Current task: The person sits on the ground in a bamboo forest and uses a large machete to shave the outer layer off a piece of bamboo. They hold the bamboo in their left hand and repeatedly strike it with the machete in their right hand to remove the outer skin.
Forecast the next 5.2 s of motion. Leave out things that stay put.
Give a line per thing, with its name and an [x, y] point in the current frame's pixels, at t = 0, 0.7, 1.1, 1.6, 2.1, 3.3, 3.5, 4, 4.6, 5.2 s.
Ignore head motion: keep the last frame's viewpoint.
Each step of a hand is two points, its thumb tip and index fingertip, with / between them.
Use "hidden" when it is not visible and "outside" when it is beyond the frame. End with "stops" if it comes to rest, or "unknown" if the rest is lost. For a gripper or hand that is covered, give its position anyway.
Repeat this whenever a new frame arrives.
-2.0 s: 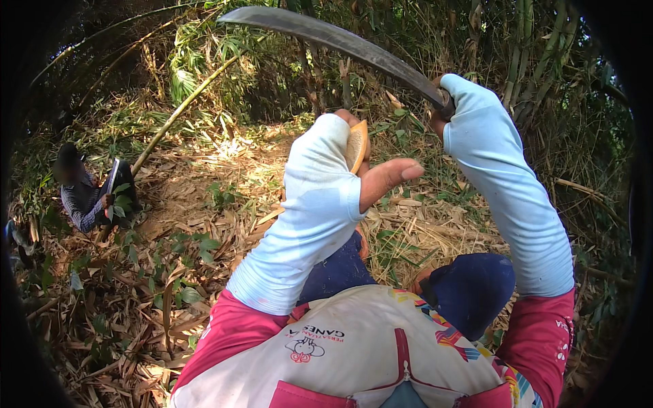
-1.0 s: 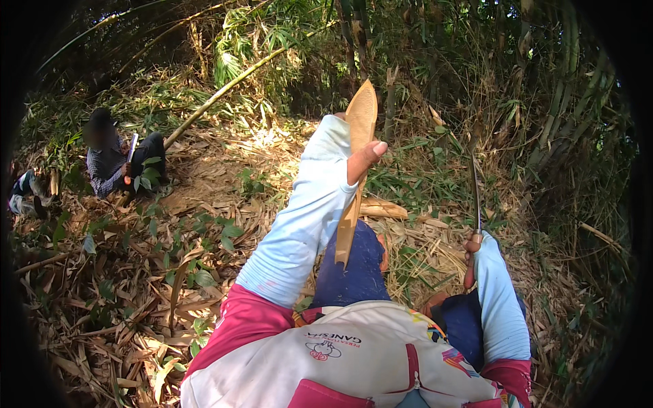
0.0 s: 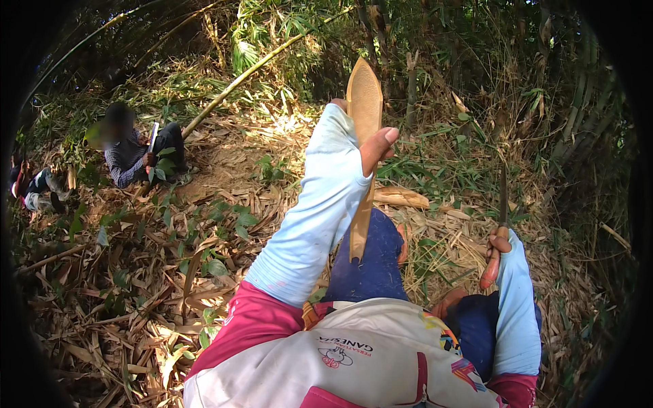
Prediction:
machete with wooden handle: [503, 192] [502, 186] [531, 151] [413, 164] [413, 206] [427, 215] [427, 223] [435, 224] [434, 211] [435, 185]
carved pointed bamboo piece: [364, 151] [362, 151] [390, 156] [457, 128] [475, 165] [487, 176] [487, 179] [491, 182] [491, 177] [493, 164]
left hand: [393, 128]/[367, 113] [389, 126]/[369, 106] [412, 138]/[408, 112] [483, 225]/[461, 132] [498, 263]/[468, 149] [500, 270]/[491, 168] [498, 275]/[494, 168] [505, 272]/[503, 175] [508, 252]/[494, 171] [512, 237]/[491, 170]
right hand: [493, 238]/[493, 234] [491, 238]/[493, 231] [497, 226]/[504, 210] [506, 197]/[513, 174] [502, 210]/[503, 188] [514, 216]/[515, 199] [513, 219]/[514, 199] [516, 222]/[519, 205] [517, 218]/[521, 203] [514, 210]/[520, 194]

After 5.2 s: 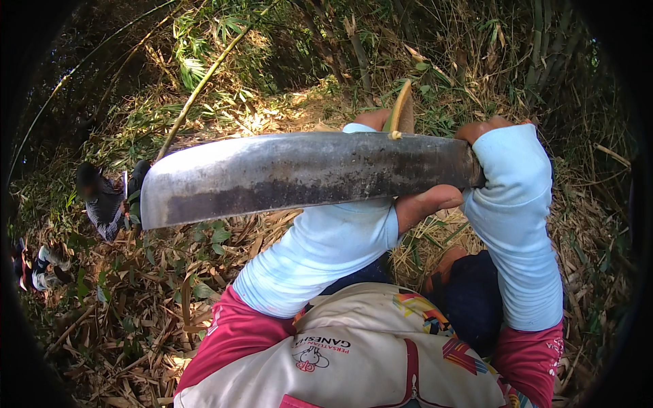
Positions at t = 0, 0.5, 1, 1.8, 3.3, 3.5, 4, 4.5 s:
machete with wooden handle: [335, 167] [323, 157] [333, 201] [336, 183] [305, 99] [288, 89] [273, 58] [288, 161]
carved pointed bamboo piece: [400, 118] [377, 109] [379, 138] [389, 128] [358, 139] [348, 131] [322, 116] [320, 109]
left hand: [456, 211]/[403, 126] [445, 195]/[379, 110] [442, 228]/[393, 125] [451, 214]/[403, 136] [421, 138]/[401, 115] [403, 127]/[385, 107] [379, 105]/[343, 81] [399, 180]/[334, 105]
right hand: [462, 167]/[461, 145] [458, 172]/[454, 149] [461, 177]/[457, 161] [471, 174]/[468, 157] [446, 138]/[448, 130] [429, 130]/[433, 124] [402, 120]/[404, 112] [406, 142]/[413, 135]

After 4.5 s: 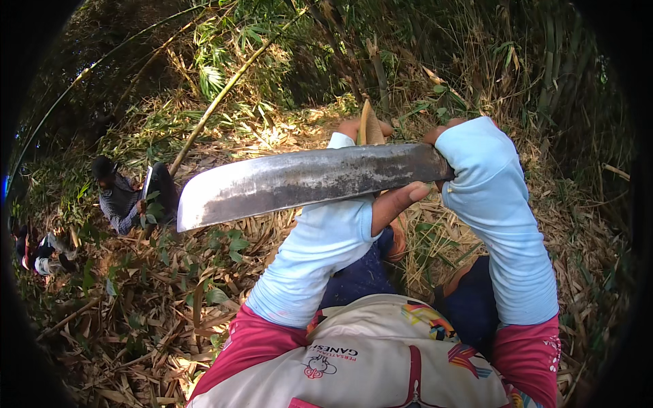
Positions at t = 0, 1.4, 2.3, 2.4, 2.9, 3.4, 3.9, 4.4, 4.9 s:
machete with wooden handle: [332, 174] [357, 167] [339, 120] [345, 91] [330, 185] [333, 169] [326, 139] [298, 114] [270, 103]
carved pointed bamboo piece: [368, 130] [392, 130] [384, 164] [386, 151] [382, 143] [386, 135] [382, 116] [347, 154] [316, 151]
left hand: [435, 197]/[379, 127] [441, 188]/[415, 150] [434, 168]/[412, 136] [440, 157]/[410, 125] [440, 217]/[390, 145] [430, 199]/[396, 148] [421, 170]/[400, 148] [398, 149]/[372, 129] [358, 134]/[335, 118]
right hand: [437, 164]/[444, 158] [466, 165]/[472, 162] [456, 167]/[457, 156] [452, 171]/[455, 161] [438, 184]/[444, 177] [441, 172]/[449, 169] [436, 162]/[436, 149] [411, 158]/[402, 136] [367, 148]/[368, 134]

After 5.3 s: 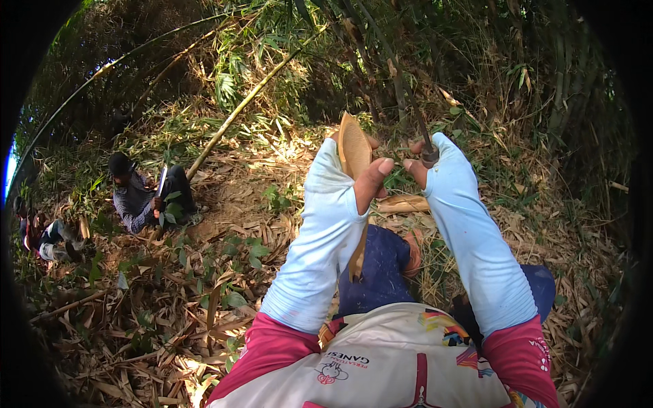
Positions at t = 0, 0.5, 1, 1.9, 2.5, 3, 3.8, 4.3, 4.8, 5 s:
machete with wooden handle: [413, 102] [455, 157] [495, 105] [422, 204] [422, 219] [423, 213] [425, 213] [442, 210] [453, 213] [454, 210]
carved pointed bamboo piece: [356, 168] [374, 169] [413, 166] [454, 171] [459, 181] [456, 178] [466, 177] [473, 178] [481, 180] [478, 179]
left hand: [391, 159]/[365, 138] [404, 166]/[387, 138] [428, 160]/[427, 141] [479, 236]/[447, 166] [480, 244]/[466, 174] [481, 240]/[460, 175] [488, 231]/[467, 175] [500, 237]/[478, 183] [502, 239]/[489, 192] [502, 237]/[487, 193]
right hand: [407, 165]/[419, 153] [459, 203]/[461, 193] [480, 185]/[485, 165] [501, 209]/[499, 195] [493, 216]/[498, 203] [502, 209]/[500, 193] [498, 211]/[502, 206] [513, 207]/[517, 203] [526, 209]/[528, 204] [527, 205]/[530, 200]

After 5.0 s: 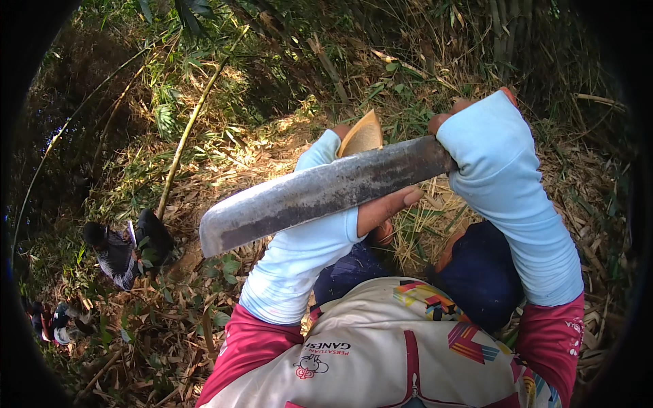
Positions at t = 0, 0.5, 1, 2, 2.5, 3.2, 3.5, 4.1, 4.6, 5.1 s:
machete with wooden handle: [347, 184] [308, 171] [287, 191] [277, 209] [280, 206] [259, 166] [215, 57] [265, 197] [255, 201] [240, 198]
carved pointed bamboo piece: [361, 140] [329, 127] [292, 142] [259, 172] [262, 171] [255, 133] [260, 168] [245, 157] [243, 159] [234, 158]
left hand: [415, 198]/[381, 152] [381, 200]/[346, 141] [333, 198]/[290, 142] [321, 238]/[277, 185] [324, 237]/[285, 188] [301, 181]/[274, 140] [304, 192]/[273, 168] [300, 233]/[259, 154] [301, 224]/[261, 161] [284, 219]/[266, 168]
right hand: [445, 147]/[446, 140] [427, 126]/[423, 119] [403, 145]/[384, 133] [391, 154]/[373, 145] [396, 144]/[378, 136] [373, 91]/[350, 87] [370, 48]/[336, 27] [356, 144]/[349, 142] [353, 145]/[324, 138] [340, 130]/[308, 131]

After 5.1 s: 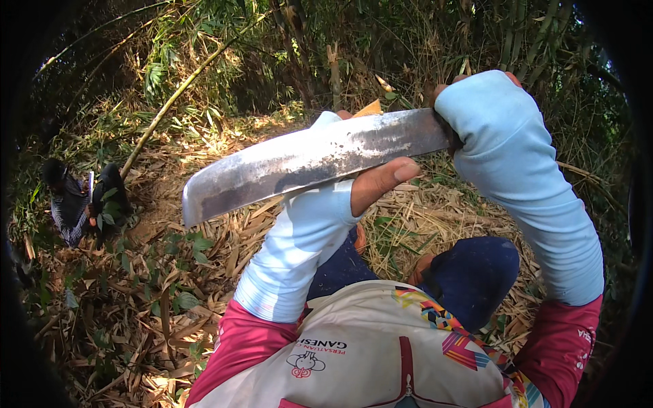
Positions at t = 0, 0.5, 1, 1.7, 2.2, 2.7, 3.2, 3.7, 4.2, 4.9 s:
machete with wooden handle: [337, 150] [338, 123] [340, 170] [339, 178] [334, 157] [336, 149] [343, 143] [332, 115] [326, 88] [474, 128]
carved pointed bamboo piece: [368, 109] [373, 157] [378, 123] [374, 129] [363, 114] [367, 108] [377, 104] [371, 80] [359, 64] [341, 95]
left hand: [417, 174]/[383, 132] [423, 161]/[385, 112] [423, 194]/[368, 125] [420, 197]/[369, 129] [410, 177]/[375, 136] [415, 162]/[380, 129] [421, 154]/[392, 123] [415, 126]/[378, 100] [395, 93]/[361, 73] [356, 106]/[330, 93]
right hand: [460, 128]/[454, 119] [465, 117]/[464, 109] [456, 159]/[449, 148] [448, 160]/[442, 147] [443, 146]/[437, 129] [447, 130]/[441, 112] [450, 114]/[444, 94] [424, 76]/[417, 54] [401, 44]/[397, 22] [477, 145]/[478, 146]

